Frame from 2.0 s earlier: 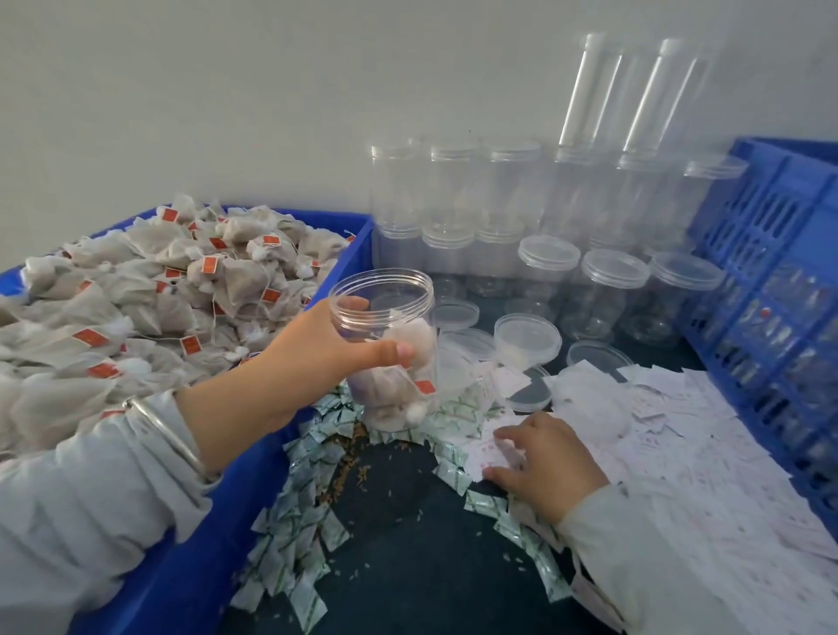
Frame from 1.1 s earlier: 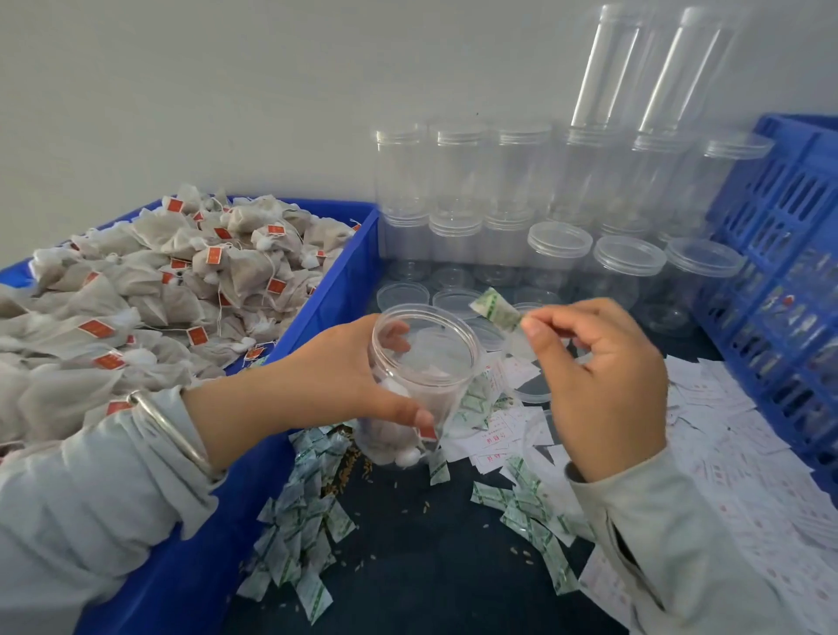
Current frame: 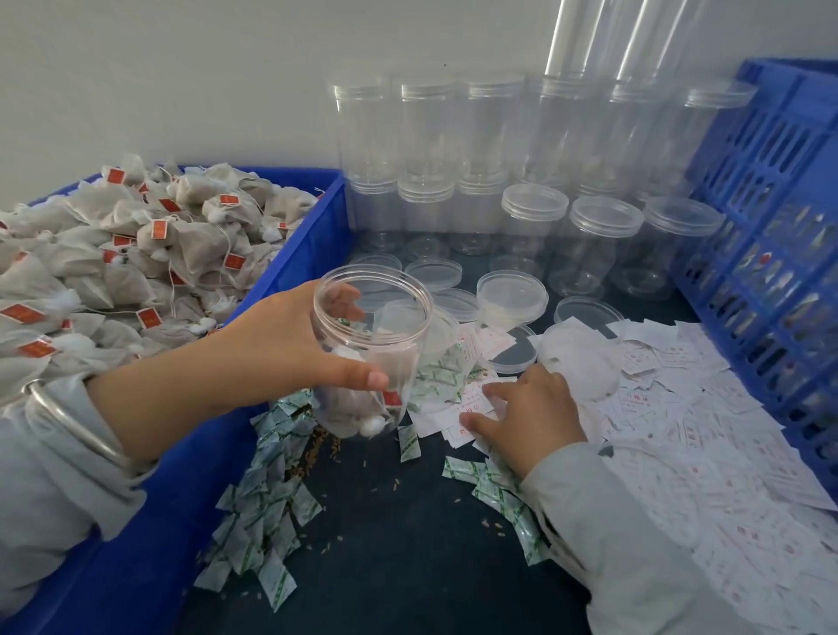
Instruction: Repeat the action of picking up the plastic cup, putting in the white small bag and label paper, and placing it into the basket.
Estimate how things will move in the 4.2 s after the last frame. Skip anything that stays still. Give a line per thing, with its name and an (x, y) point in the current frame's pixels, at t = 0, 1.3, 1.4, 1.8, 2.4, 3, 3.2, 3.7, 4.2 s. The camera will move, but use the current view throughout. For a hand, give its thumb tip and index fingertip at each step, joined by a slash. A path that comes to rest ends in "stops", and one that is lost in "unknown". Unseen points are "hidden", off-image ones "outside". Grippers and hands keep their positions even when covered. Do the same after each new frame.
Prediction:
clear plastic jar with tea bags: (368, 351) (365, 353) (365, 353) (370, 359) (362, 312) (607, 103) outside outside outside
white label paper with red print: hidden (470, 404) (491, 385) (426, 280) hidden hidden hidden hidden hidden
left hand: (388, 391)/(378, 292) (389, 384)/(374, 287) (391, 385)/(375, 288) (400, 410)/(392, 300) (383, 368)/(373, 258) (685, 139)/(591, 28) outside unknown
right hand: (457, 410)/(481, 389) (478, 376)/(478, 378) (503, 364)/(503, 362) (444, 272)/(454, 242) (563, 297)/(552, 284) (734, 139)/outside outside unknown

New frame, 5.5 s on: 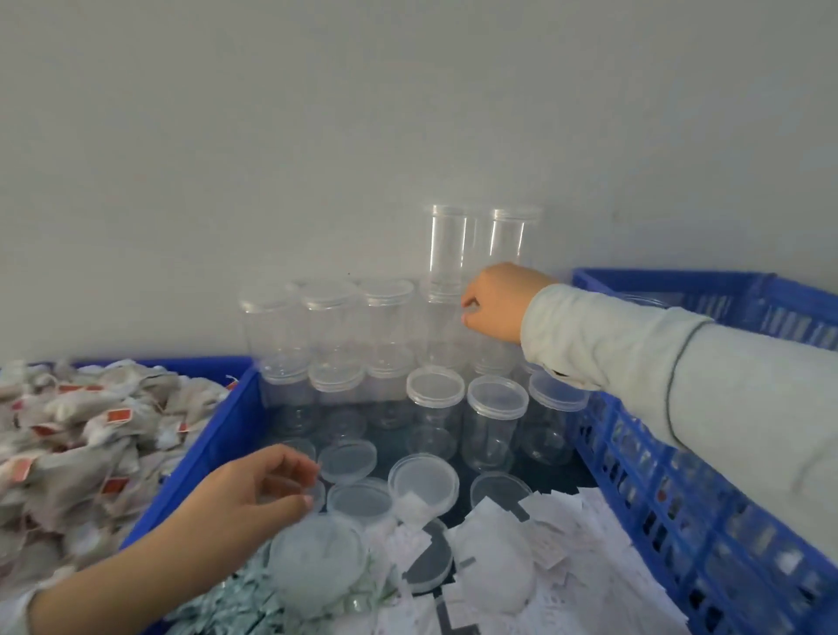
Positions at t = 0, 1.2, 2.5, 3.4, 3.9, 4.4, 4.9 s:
clear plastic jar: (449, 245) (345, 261) (336, 565) (367, 554) (359, 553) (395, 529) (265, 610)
clear plastic screw lid: (450, 211) (332, 220) (231, 616) (282, 592) (270, 596) (243, 542) hidden
left hand: (310, 516)/(315, 495) (296, 331)/(250, 285) (237, 537)/outside outside/(306, 536) outside/(270, 535) (200, 511)/(221, 527) outside/(6, 470)
right hand: (469, 308)/(469, 310) (326, 297)/(394, 246) (343, 576)/(313, 536) (325, 625)/(353, 520) (343, 610)/(344, 530) (382, 579)/(413, 504) outside/(267, 558)

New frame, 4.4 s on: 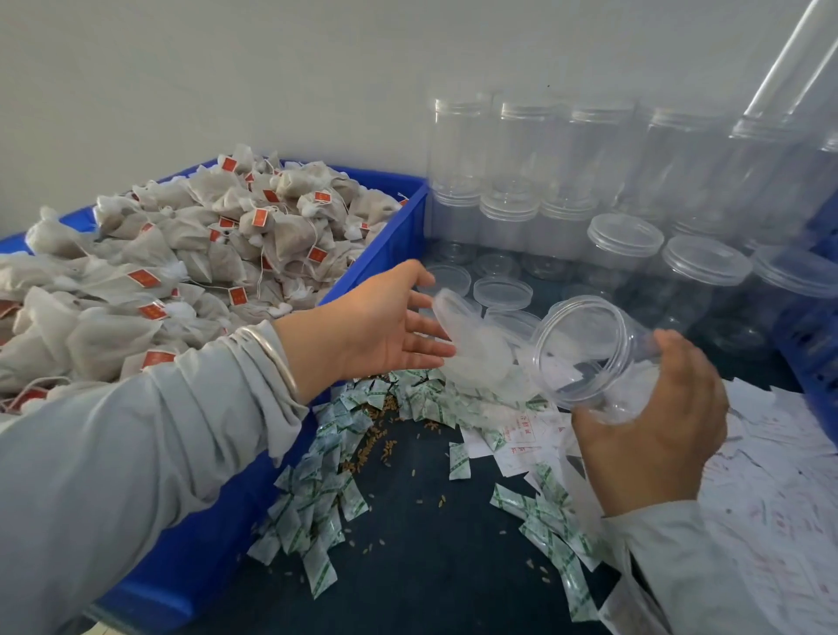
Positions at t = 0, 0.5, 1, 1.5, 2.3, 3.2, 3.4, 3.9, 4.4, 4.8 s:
clear plastic jar: (605, 363) (497, 375) (389, 426) (388, 425) (384, 435) (391, 432) (391, 430) (389, 433) stops
white tea bag with red tag: hidden hidden hidden (216, 309) (379, 415) (380, 458) (384, 458) (382, 459) stops
white tea bag with red tag: hidden hidden hidden hidden hidden (248, 367) (246, 356) (242, 330) (359, 338) (402, 409)
left hand: (435, 285)/(442, 310) (279, 207)/(292, 210) (242, 318)/(253, 303) (210, 290)/(210, 295) (363, 310)/(388, 309) (232, 399)/(277, 365) (264, 340)/(260, 345) (260, 304)/(260, 301) (356, 320)/(376, 302) (370, 352)/(412, 342)
right hand: (585, 400)/(658, 335) (427, 459)/(513, 331) (338, 515)/(405, 386) (341, 516)/(400, 389) (334, 507)/(395, 388) (343, 507)/(399, 394) (343, 503)/(397, 399) (341, 501)/(397, 400) (337, 504)/(395, 395) (332, 501)/(389, 388)

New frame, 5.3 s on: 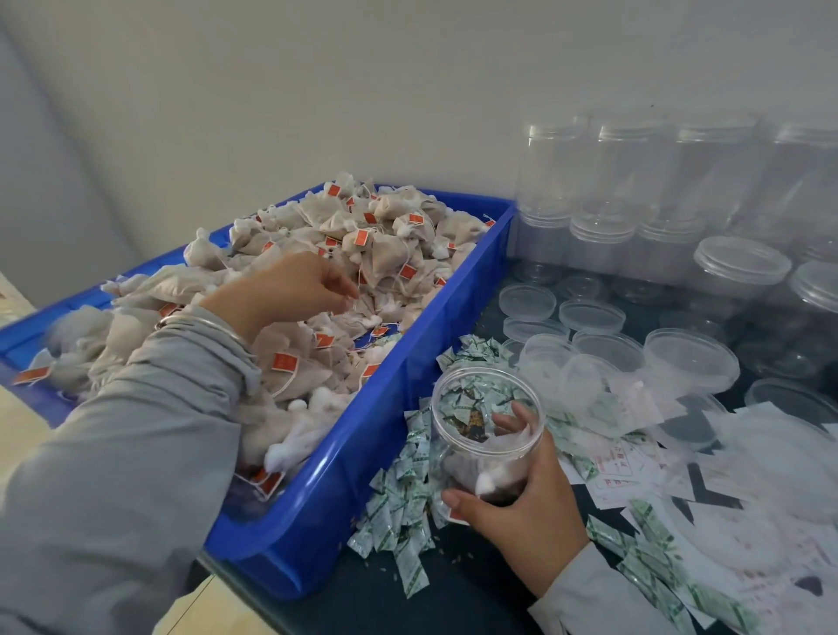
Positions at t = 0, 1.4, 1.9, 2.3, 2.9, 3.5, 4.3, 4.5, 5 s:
white tea bag with red tag: hidden (458, 303) (491, 406) (461, 449) (456, 451) (458, 451) (459, 451) (459, 451) (458, 463)
white tea bag with red tag: hidden hidden hidden hidden hidden hidden (408, 294) (450, 332) (491, 373)
left hand: (349, 304)/(361, 298) (432, 340)/(495, 274) (486, 379)/(494, 361) (497, 369)/(502, 352) (334, 331)/(349, 321) (314, 309)/(307, 311) (408, 156)/(412, 153) (445, 138)/(453, 133) (484, 193)/(491, 191)

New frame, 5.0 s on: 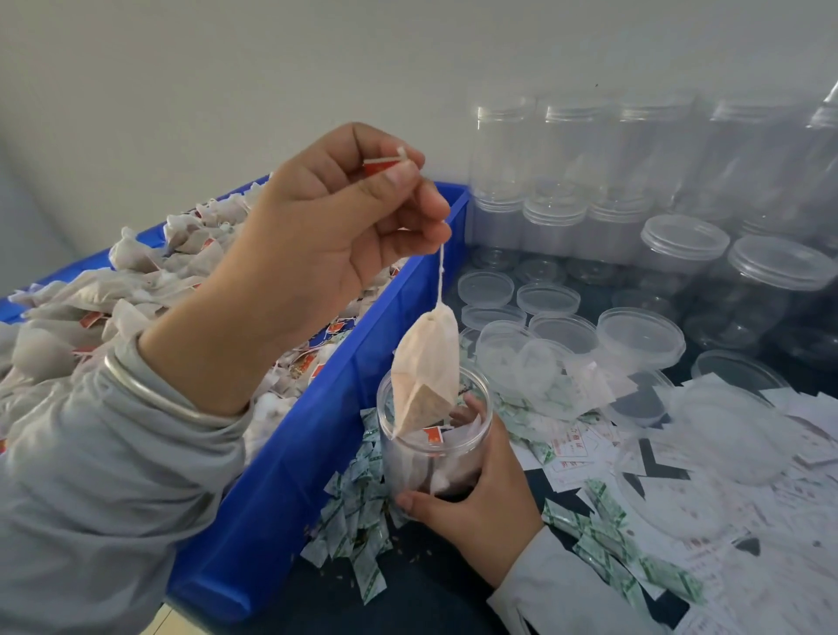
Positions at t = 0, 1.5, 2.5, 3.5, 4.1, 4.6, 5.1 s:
clear plastic jar: (433, 443) (435, 442) (434, 440) (434, 443) (434, 445) (435, 455) (519, 410)
white tea bag with red tag: (427, 369) (431, 414) (432, 412) (431, 424) hidden hidden hidden
white tea bag with red tag: hidden hidden hidden (437, 347) (428, 419) (476, 400) (520, 382)
left hand: (407, 178)/(413, 176) (282, 330)/(278, 327) (261, 283)/(256, 286) (426, 225)/(418, 233) (462, 386)/(462, 385) (442, 409)/(415, 418) (495, 285)/(510, 298)
right hand: (390, 515)/(446, 403) (382, 518)/(439, 396) (384, 521)/(438, 396) (388, 514)/(443, 400) (384, 511)/(438, 393) (387, 513)/(438, 392) (457, 474)/(532, 377)

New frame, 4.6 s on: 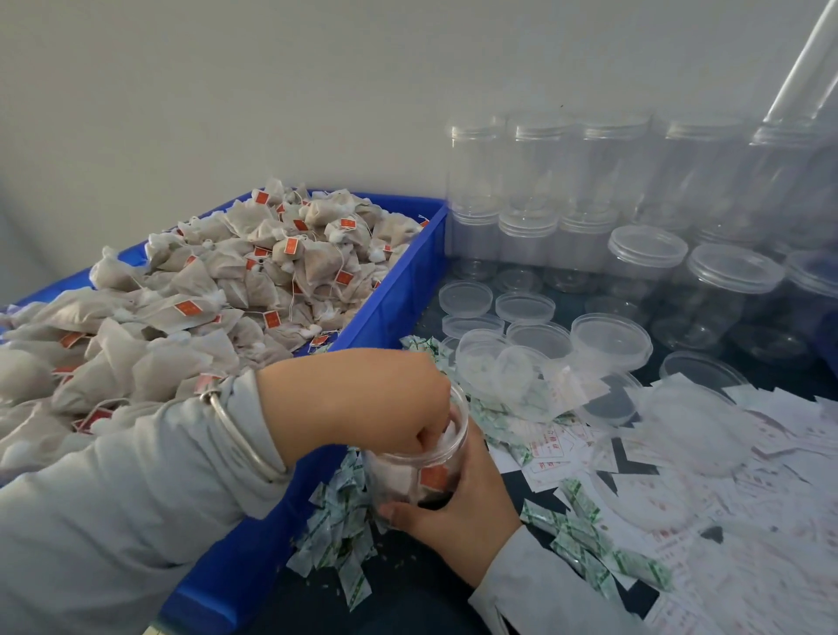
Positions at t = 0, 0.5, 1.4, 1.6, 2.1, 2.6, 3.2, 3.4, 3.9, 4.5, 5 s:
clear plastic jar: (415, 461) (493, 414) (547, 412) (546, 414) (544, 413) (579, 417) (657, 473) (645, 475) (645, 488) (641, 498) (661, 530)
white tea bag with red tag: (452, 405) (494, 387) (553, 381) (551, 381) (547, 382) (588, 368) (660, 421) (650, 425) (652, 437) (650, 445) (671, 471)
green and white sachet: hidden hidden hidden hidden (536, 325) (592, 448) (679, 503) (667, 503) (668, 516) (661, 527) (683, 562)
left hand: (421, 416)/(395, 425) (468, 295)/(483, 307) (437, 432)/(426, 410) (431, 412)/(436, 405) (526, 307)/(526, 299) (613, 460)/(594, 342) (726, 526)/(671, 394) (711, 527)/(658, 397) (710, 550)/(665, 415) (716, 571)/(655, 413) (725, 599)/(701, 439)
right hand: (369, 519)/(417, 399) (435, 478)/(505, 382) (481, 457)/(568, 375) (483, 459)/(568, 380) (485, 464)/(560, 381) (614, 418)/(585, 358) outside/(818, 574) outside (835, 561)/(829, 548) (830, 598)/outside outside

